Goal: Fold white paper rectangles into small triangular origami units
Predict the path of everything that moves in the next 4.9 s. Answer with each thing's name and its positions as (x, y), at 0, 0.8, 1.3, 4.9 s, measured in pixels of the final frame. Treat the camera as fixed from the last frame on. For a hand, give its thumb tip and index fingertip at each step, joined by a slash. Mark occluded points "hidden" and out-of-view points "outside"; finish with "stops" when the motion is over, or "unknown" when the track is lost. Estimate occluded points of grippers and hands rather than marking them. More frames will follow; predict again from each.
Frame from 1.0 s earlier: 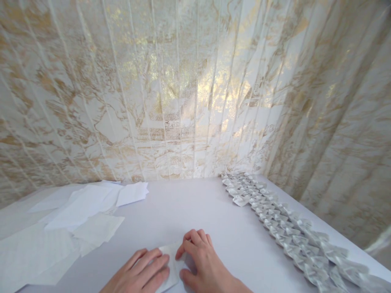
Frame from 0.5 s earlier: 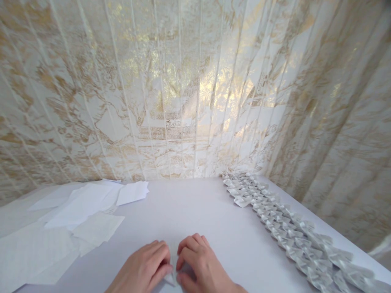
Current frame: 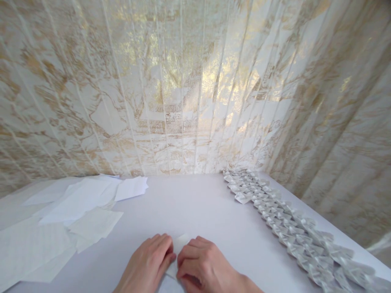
folded white paper piece: (176, 255) (177, 255) (177, 255) (173, 268)
right hand: (183, 274)/(184, 287) (186, 281)/(184, 290) (182, 284)/(185, 291) (177, 280)/(176, 265)

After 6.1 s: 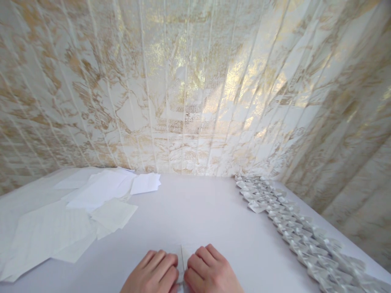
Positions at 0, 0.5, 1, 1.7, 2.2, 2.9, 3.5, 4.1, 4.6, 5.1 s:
folded white paper piece: (183, 267) (180, 269) (181, 266) (180, 266) (187, 269) (182, 256) (180, 260) (181, 253) (181, 252) (176, 252)
right hand: (184, 268)/(191, 281) (191, 272)/(190, 271) (192, 265)/(190, 265) (206, 270)/(188, 256) (213, 270)/(188, 249) unknown

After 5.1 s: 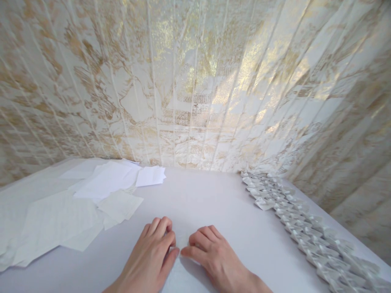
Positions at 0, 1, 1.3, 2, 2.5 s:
folded white paper piece: (183, 245) (190, 247) (193, 245) (187, 250) (185, 252)
right hand: (190, 256)/(181, 256) (203, 251)/(199, 266) (227, 244)/(216, 261) (196, 260)/(185, 252) (194, 257)/(187, 255)

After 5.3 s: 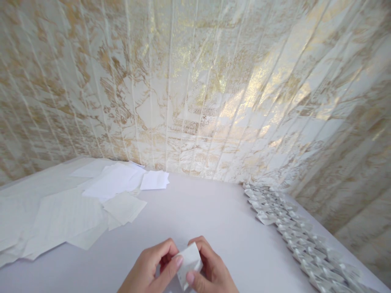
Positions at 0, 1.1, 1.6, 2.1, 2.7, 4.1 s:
folded white paper piece: (189, 265) (193, 275) (186, 274) (187, 273) (191, 265) (185, 265)
right hand: (189, 277)/(185, 265) (198, 266)/(193, 282) (200, 260)/(192, 261) (187, 269)/(187, 283) (195, 256)/(193, 273) (193, 260)/(185, 261)

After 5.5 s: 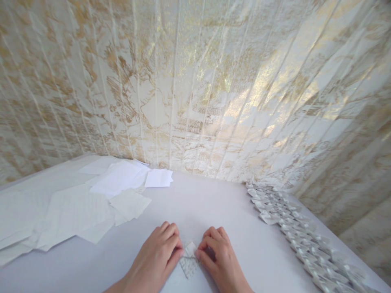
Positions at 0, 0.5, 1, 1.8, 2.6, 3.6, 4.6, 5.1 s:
folded white paper piece: (189, 260) (188, 260) (188, 259) (187, 270) (189, 267) (190, 266) (193, 258) (192, 263)
left hand: (179, 248)/(180, 258) (180, 249)/(181, 254) (180, 247)/(182, 250) (179, 251)/(181, 261) (176, 252)/(183, 257) (174, 252)/(190, 245) (178, 255)/(183, 255) (177, 261)/(179, 270)
right hand: (198, 251)/(199, 258) (195, 250)/(199, 256) (193, 253)/(197, 253) (193, 253)/(192, 259) (191, 259)/(190, 252) (204, 261)/(191, 244) (199, 257)/(197, 265) (205, 269)/(195, 264)

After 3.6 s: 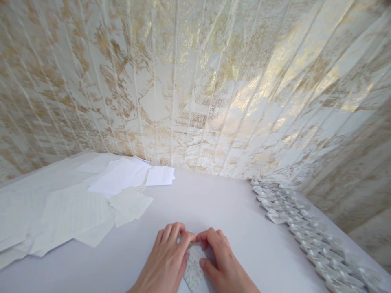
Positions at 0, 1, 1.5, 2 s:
folded white paper piece: (195, 269) (199, 262) (197, 266) (193, 255)
left hand: (179, 254)/(195, 246) (183, 259)/(188, 259) (181, 264)/(184, 273) (183, 257)/(182, 263)
right hand: (210, 263)/(196, 246) (205, 260)/(203, 270) (211, 272)/(200, 267) (202, 260)/(203, 265)

